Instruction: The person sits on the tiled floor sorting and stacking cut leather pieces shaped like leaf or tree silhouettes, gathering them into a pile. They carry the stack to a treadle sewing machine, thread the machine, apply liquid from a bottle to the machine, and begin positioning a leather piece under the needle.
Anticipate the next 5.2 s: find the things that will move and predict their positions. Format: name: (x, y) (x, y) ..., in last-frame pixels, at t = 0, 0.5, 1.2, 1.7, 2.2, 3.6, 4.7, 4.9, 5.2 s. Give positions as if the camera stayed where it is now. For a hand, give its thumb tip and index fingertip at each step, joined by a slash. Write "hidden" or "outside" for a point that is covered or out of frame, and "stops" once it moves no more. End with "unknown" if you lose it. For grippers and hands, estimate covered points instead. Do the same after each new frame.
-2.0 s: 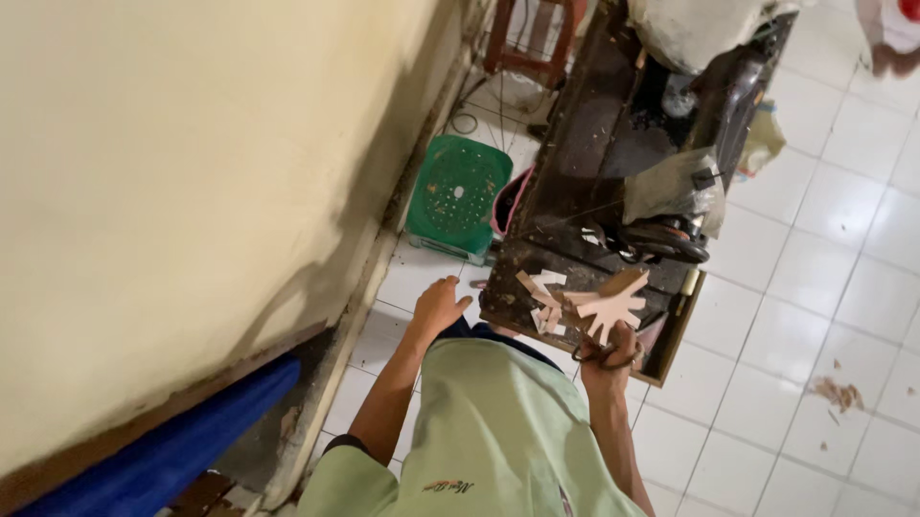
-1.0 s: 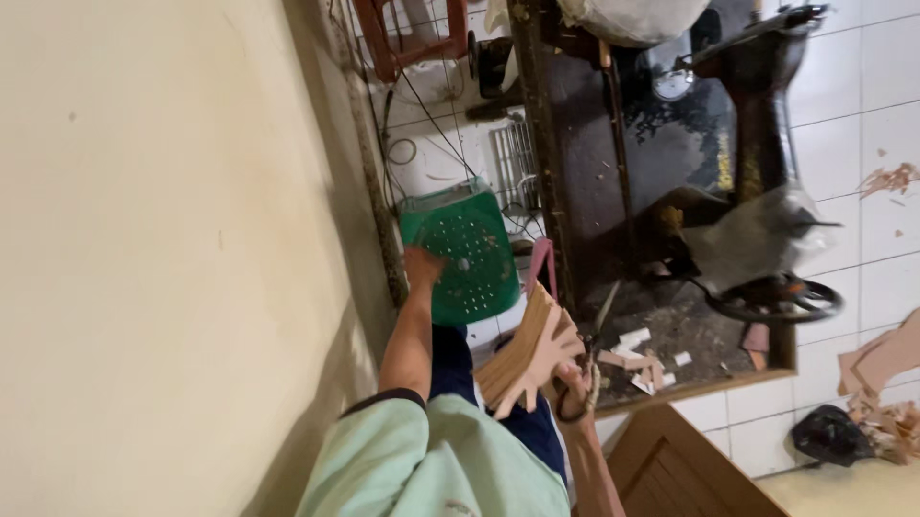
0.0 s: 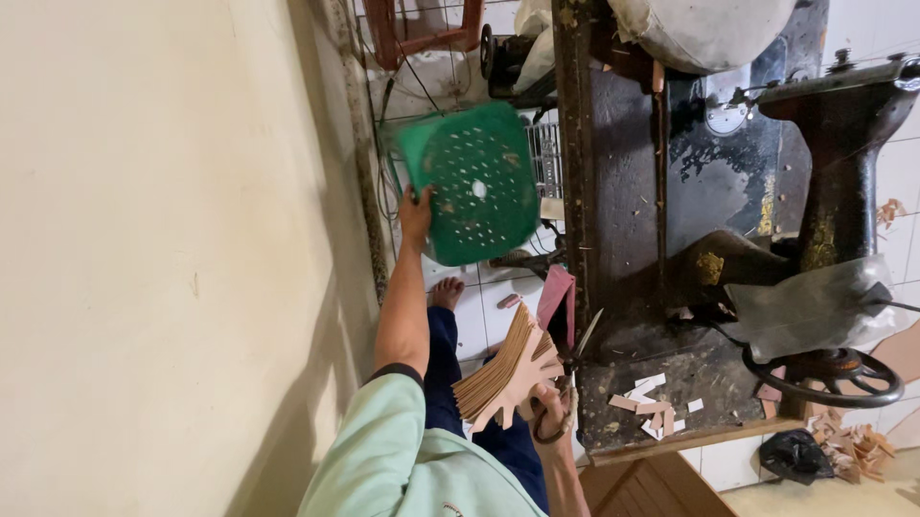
green plastic stool: (469, 187) (444, 182) (670, 263) stops
heart-shaped beige cushion: (700, 29) (700, 29) (700, 29) outside outside (429, 140) (407, 141) stops
stack of leaf-shaped leather pieces: (510, 372) (522, 329) (503, 273) (552, 233) (576, 239) (568, 230) (571, 223) (570, 224) (579, 228)
large metal scissors: (563, 382) (576, 350) (548, 292) (585, 264) (611, 273) (605, 263) (607, 258) (609, 261) (615, 261)
left hand: (435, 164)/(412, 154) (425, 161)/(399, 140) (539, 276)/(529, 251) outside outside (466, 178)/(464, 166) (431, 239)/(431, 224) (429, 258)/(424, 245) (432, 275)/(427, 259)
right hand: (542, 385)/(534, 392) (555, 332)/(548, 333) (524, 275)/(539, 257) (586, 235)/(606, 231) (597, 222)/(643, 230) (587, 220)/(611, 231) (589, 223)/(614, 230) (587, 233)/(604, 236) (599, 233)/(614, 234)

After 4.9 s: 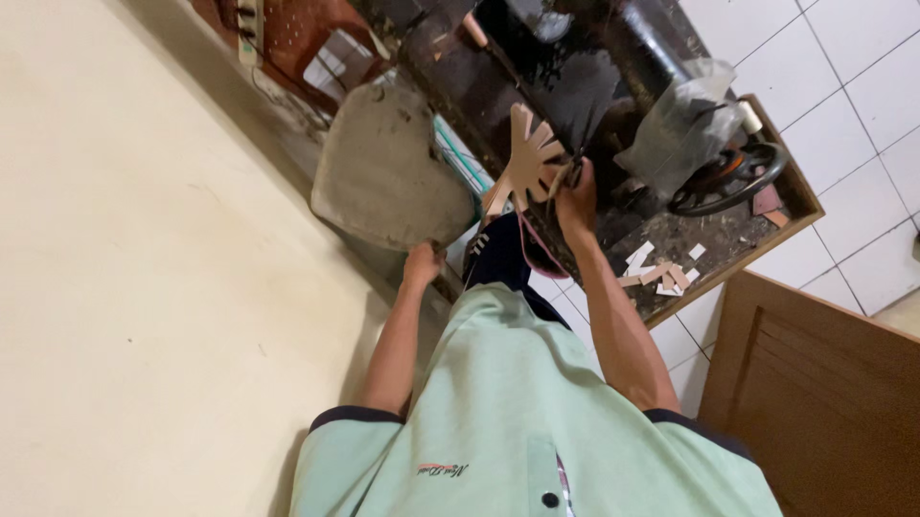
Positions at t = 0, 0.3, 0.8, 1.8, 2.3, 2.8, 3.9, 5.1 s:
green plastic stool: (454, 162) (454, 162) (454, 162) (411, 206) (424, 214) (465, 202) (479, 234) (480, 200)
heart-shaped beige cushion: (388, 169) (388, 169) (388, 169) (343, 143) (375, 143) (406, 180) (406, 177) (407, 189)
stack of leaf-shaped leather pieces: (525, 159) (533, 158) (531, 146) (535, 150) (539, 158) (541, 160) (531, 158) outside
large metal scissors: (574, 168) (581, 163) (584, 136) (599, 150) (600, 164) (602, 169) (586, 155) (527, 140)
left hand: (450, 247)/(444, 239) (461, 258)/(453, 248) (468, 272)/(459, 269) (381, 171)/(394, 166) (403, 191)/(420, 180) (444, 215)/(458, 211) (477, 215)/(475, 225) outside
right hand: (539, 159)/(561, 150) (547, 153)/(566, 144) (544, 134)/(562, 126) (552, 150)/(576, 144) (557, 158)/(582, 156) (560, 163)/(583, 161) (536, 145)/(580, 125) (509, 124)/(525, 101)

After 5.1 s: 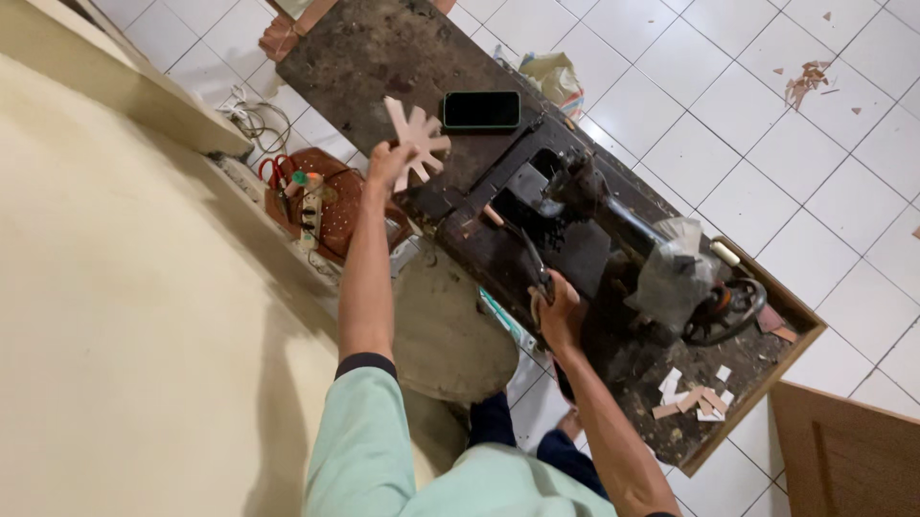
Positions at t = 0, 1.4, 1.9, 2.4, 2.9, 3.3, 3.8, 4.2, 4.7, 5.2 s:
stack of leaf-shaped leather pieces: (415, 142) (386, 89) (386, 89) (386, 89) hidden hidden hidden hidden hidden hidden
large metal scissors: (542, 279) (537, 303) (552, 282) (553, 277) (530, 262) (530, 262) hidden hidden hidden hidden
pink thread spool: hidden hidden hidden hidden hidden hidden (578, 367) (579, 355) (564, 376) (548, 386)
left hand: (428, 140)/(417, 141) (368, 83)/(353, 70) (519, 446)/(511, 427) (565, 475)/(549, 474) (639, 485)/(627, 482) outside/(652, 510) (645, 496)/(635, 483) (599, 404)/(586, 396) (571, 374)/(555, 358) (548, 391)/(538, 375)
right hand: (527, 274)/(538, 254) (522, 286)/(540, 261) (547, 282)/(571, 257) (542, 294)/(565, 265) (574, 397)/(575, 378) (647, 471)/(643, 450) (584, 406)/(590, 392) (570, 352)/(567, 338) (552, 375)/(551, 357) (573, 386)/(568, 388)

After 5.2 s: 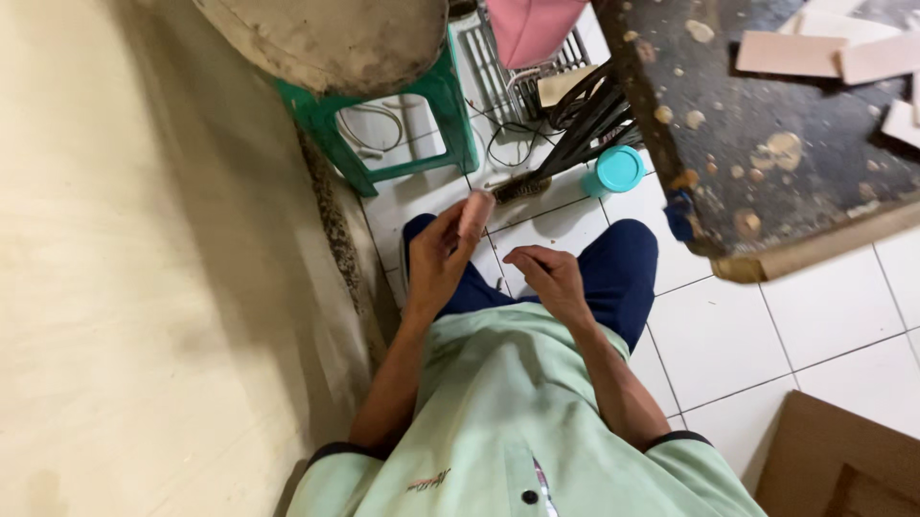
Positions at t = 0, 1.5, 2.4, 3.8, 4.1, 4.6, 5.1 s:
pink thread spool: (476, 215) (491, 355) (429, 249) (316, 188) (301, 196) (266, 185) (459, 239)
left hand: (474, 229)/(470, 203) (492, 377)/(488, 342) (480, 334)/(481, 309) (297, 183)/(319, 176) (283, 197)/(304, 198) (270, 197)/(281, 186) (453, 249)/(436, 218)
right hand: (517, 259)/(508, 261) (507, 278)/(511, 278) (511, 265)/(510, 267) (510, 190)/(519, 187) (539, 172)/(553, 174) (588, 150)/(601, 149) (468, 194)/(468, 192)

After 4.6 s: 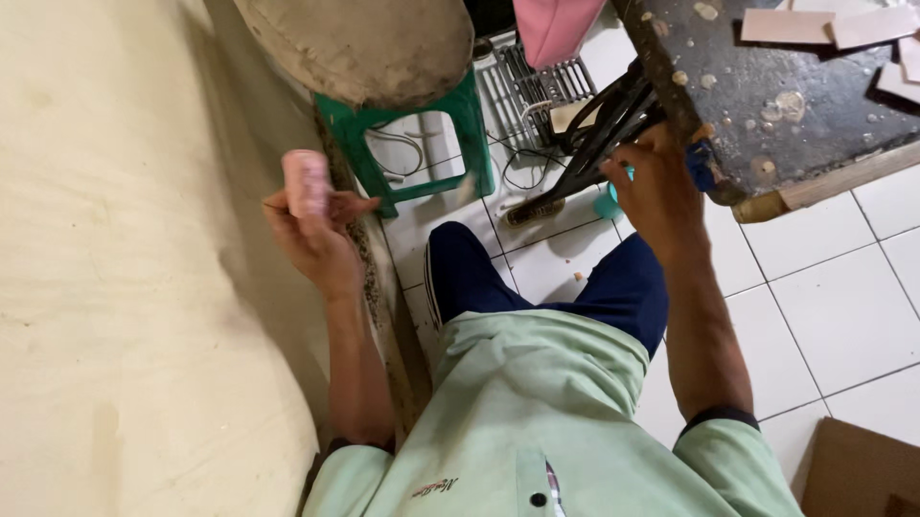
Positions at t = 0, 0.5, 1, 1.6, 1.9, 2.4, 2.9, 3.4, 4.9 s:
pink thread spool: (305, 184) (481, 240) (460, 186) (484, 251) (511, 246) (532, 226) (536, 234) (532, 238) hidden
left hand: (306, 197)/(316, 190) (474, 253)/(458, 221) (474, 213)/(441, 164) (501, 237)/(486, 218) (512, 264)/(509, 229) (464, 251)/(461, 246) (449, 278)/(446, 273) (444, 272)/(443, 268) (534, 475)/(519, 477)
right hand: (601, 164)/(614, 163) (488, 204)/(487, 203) (473, 209)/(473, 183) (479, 246)/(477, 223) (486, 229)/(495, 216) (500, 211)/(518, 198) (524, 226)/(528, 213) (519, 228)/(533, 216) (580, 411)/(583, 385)

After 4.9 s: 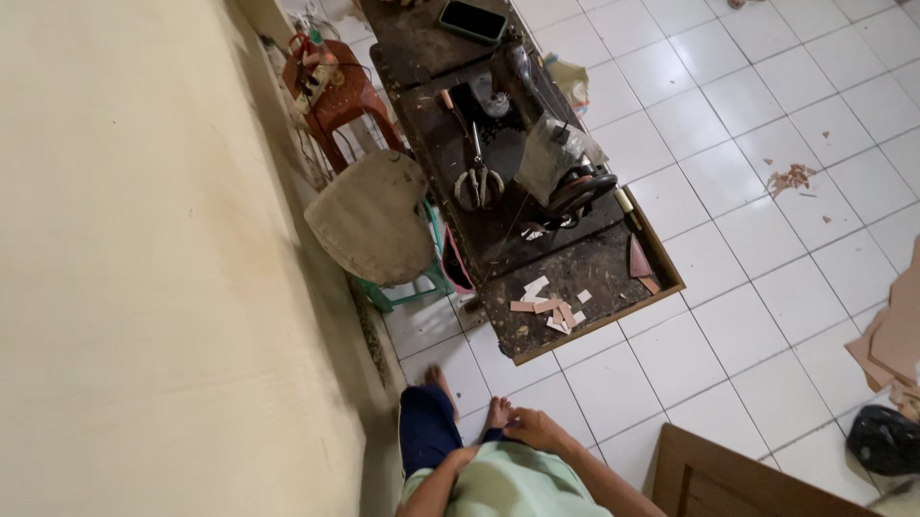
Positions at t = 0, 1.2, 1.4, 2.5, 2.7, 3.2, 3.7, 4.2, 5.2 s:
large metal scissors: (477, 169) (477, 169) (477, 169) (477, 169) (477, 169) (477, 169) (477, 167) (500, 169) (502, 177)
left hand: (477, 464)/(471, 467) (437, 197)/(439, 192) (425, 157)/(422, 154) (444, 113)/(429, 91) (434, 113)/(422, 99) (412, 126)/(403, 122) (436, 127)/(435, 119) (440, 125)/(441, 113) (520, 130)/(549, 109)
right hand: (486, 425)/(490, 413) (443, 181)/(465, 152) (446, 180)/(459, 154) (439, 220)/(450, 198) (433, 234)/(446, 210) (431, 240)/(449, 222) (472, 230)/(480, 221) (510, 210)/(520, 210) (513, 211)/(530, 209)

